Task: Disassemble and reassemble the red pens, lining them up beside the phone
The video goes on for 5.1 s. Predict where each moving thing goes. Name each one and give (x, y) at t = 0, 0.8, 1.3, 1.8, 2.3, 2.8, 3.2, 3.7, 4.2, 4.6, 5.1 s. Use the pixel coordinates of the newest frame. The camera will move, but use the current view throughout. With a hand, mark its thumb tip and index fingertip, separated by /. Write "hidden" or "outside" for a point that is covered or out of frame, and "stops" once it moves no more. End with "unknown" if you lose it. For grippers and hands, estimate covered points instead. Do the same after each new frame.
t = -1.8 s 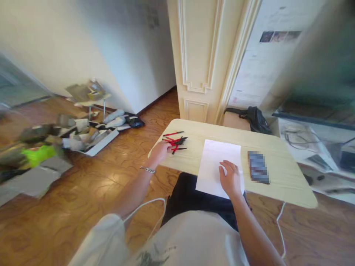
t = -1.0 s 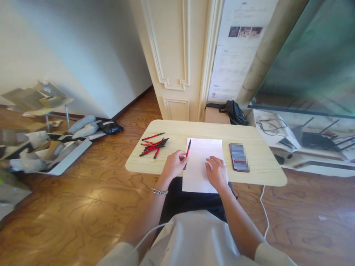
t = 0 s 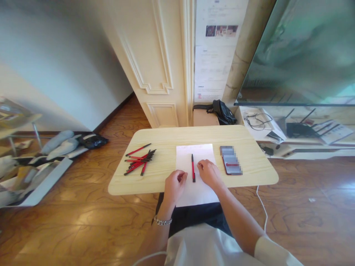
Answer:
left hand: (187, 174)/(186, 176) (191, 168)/(192, 169) (195, 164)/(195, 169) (195, 164)/(195, 172) (195, 165)/(197, 170) (195, 164)/(198, 166) (196, 165)/(198, 165) (196, 164)/(198, 164) stops
right hand: (199, 164)/(199, 165) (192, 156)/(193, 163) (193, 156)/(190, 158) (192, 152)/(190, 159) (194, 153)/(192, 158) (194, 153)/(192, 156) stops

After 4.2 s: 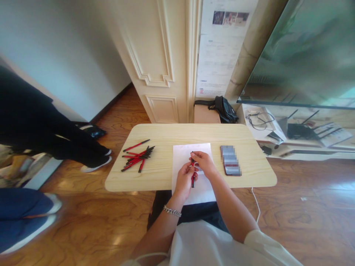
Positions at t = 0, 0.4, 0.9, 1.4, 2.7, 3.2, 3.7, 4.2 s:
red pen (barrel): (193, 175) (193, 175) (193, 176) (193, 176) (182, 178) (188, 177) stops
black pen tip section: hidden hidden hidden (193, 156) (185, 153) stops
thin pen ink refill: hidden hidden hidden hidden (180, 160) (183, 161) (186, 162) (188, 160)
left hand: (195, 166)/(196, 164) (195, 166)/(196, 164) (195, 167)/(195, 164) (195, 168)/(195, 163) (183, 170)/(182, 166) (189, 169)/(188, 164) stops
right hand: (193, 155)/(191, 156) (192, 155)/(192, 155) (193, 155)/(191, 155) (193, 154)/(192, 153) (183, 155)/(186, 156) (188, 159)/(187, 163) (191, 154)/(192, 157) (191, 160)/(190, 164)

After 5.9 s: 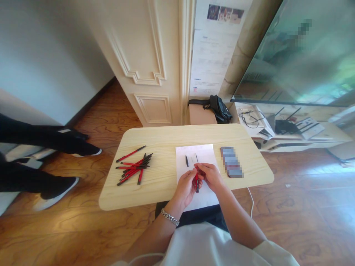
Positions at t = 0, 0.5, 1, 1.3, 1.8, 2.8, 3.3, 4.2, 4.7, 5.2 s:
red pen (barrel): (197, 181) (204, 178) (208, 178) (208, 176) (210, 164) (208, 161) (208, 161) (196, 170) (196, 169) (198, 171)
left hand: (196, 170)/(199, 174) (203, 168)/(205, 174) (205, 169)/(204, 173) (205, 167)/(205, 171) (206, 171)/(205, 169) (193, 176)/(191, 173) (199, 179)/(196, 174) (199, 174)/(197, 170) (199, 173)/(197, 170) (200, 175)/(199, 172)
right hand: (200, 164)/(194, 166) (204, 165)/(200, 164) (203, 158)/(201, 160) (208, 162)/(206, 163) (211, 165)/(210, 161) (216, 161)/(213, 162) (205, 157)/(208, 158) (204, 160)/(203, 159) (203, 159)/(201, 157) (202, 164)/(200, 163)

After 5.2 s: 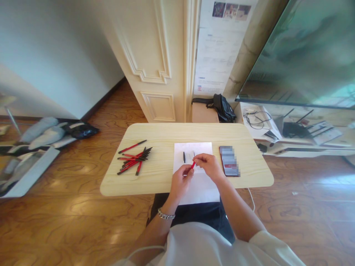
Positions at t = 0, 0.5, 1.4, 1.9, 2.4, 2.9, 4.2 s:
thin pen ink refill: (194, 155) (195, 159) (200, 150) (194, 157) (187, 157) (187, 158) (193, 158)
right hand: (196, 160)/(194, 159) (197, 157)/(196, 158) (202, 149)/(200, 147) (194, 159)/(193, 161) (191, 157)/(191, 156) (193, 153)/(192, 153) (197, 148)/(196, 148)

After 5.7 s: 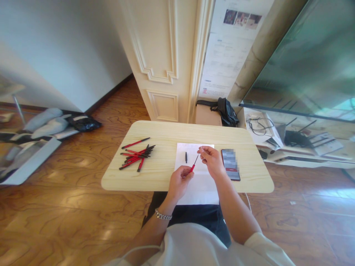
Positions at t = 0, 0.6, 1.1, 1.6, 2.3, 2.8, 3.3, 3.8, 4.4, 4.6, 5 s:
red pen (barrel): (192, 169) (187, 169) (184, 169) (188, 169) (189, 170) (190, 172) (192, 173) stops
black pen tip section: (186, 157) (186, 157) (188, 152) (197, 145) (193, 156) (195, 158) hidden hidden hidden hidden hidden
thin pen ink refill: (196, 159) (190, 158) (186, 159) (192, 157) hidden hidden hidden hidden hidden hidden hidden
left hand: (194, 173)/(192, 170) (189, 172)/(188, 169) (187, 172)/(185, 169) (191, 173)/(189, 170) (192, 172)/(190, 170) (192, 172)/(192, 172) (197, 174)/(195, 171) stops
right hand: (201, 150)/(200, 150) (192, 159)/(190, 158) (188, 152)/(188, 153) (199, 144)/(198, 142) (194, 156)/(193, 154) (196, 159)/(194, 157) (192, 161)/(193, 162) (196, 158)/(194, 159) stops

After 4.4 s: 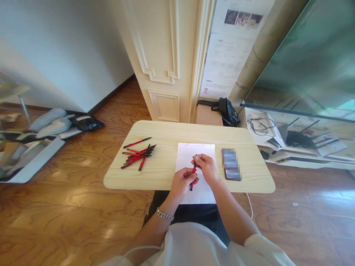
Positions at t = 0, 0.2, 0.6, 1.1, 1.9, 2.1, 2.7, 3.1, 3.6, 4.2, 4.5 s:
red pen (barrel): (194, 173) (194, 173) (194, 172) (195, 173) (193, 167) (193, 163) (219, 158) (218, 158) (221, 157) (218, 150) (216, 152)
left hand: (198, 174)/(197, 173) (198, 174)/(197, 172) (198, 174)/(197, 173) (199, 173)/(197, 173) (195, 167)/(194, 165) (194, 163)/(193, 162) (194, 173)/(192, 168) (191, 171)/(189, 167) (195, 164)/(196, 160) (200, 164)/(200, 154) (199, 166)/(199, 155)
right hand: (197, 157)/(195, 159) (198, 157)/(194, 158) (198, 157)/(193, 159) (197, 158)/(196, 161) (201, 162)/(198, 161) (200, 169)/(201, 166) (228, 147)/(220, 151) (229, 145)/(220, 152) (225, 143)/(219, 148) (213, 146)/(211, 147) (207, 149)/(206, 150)

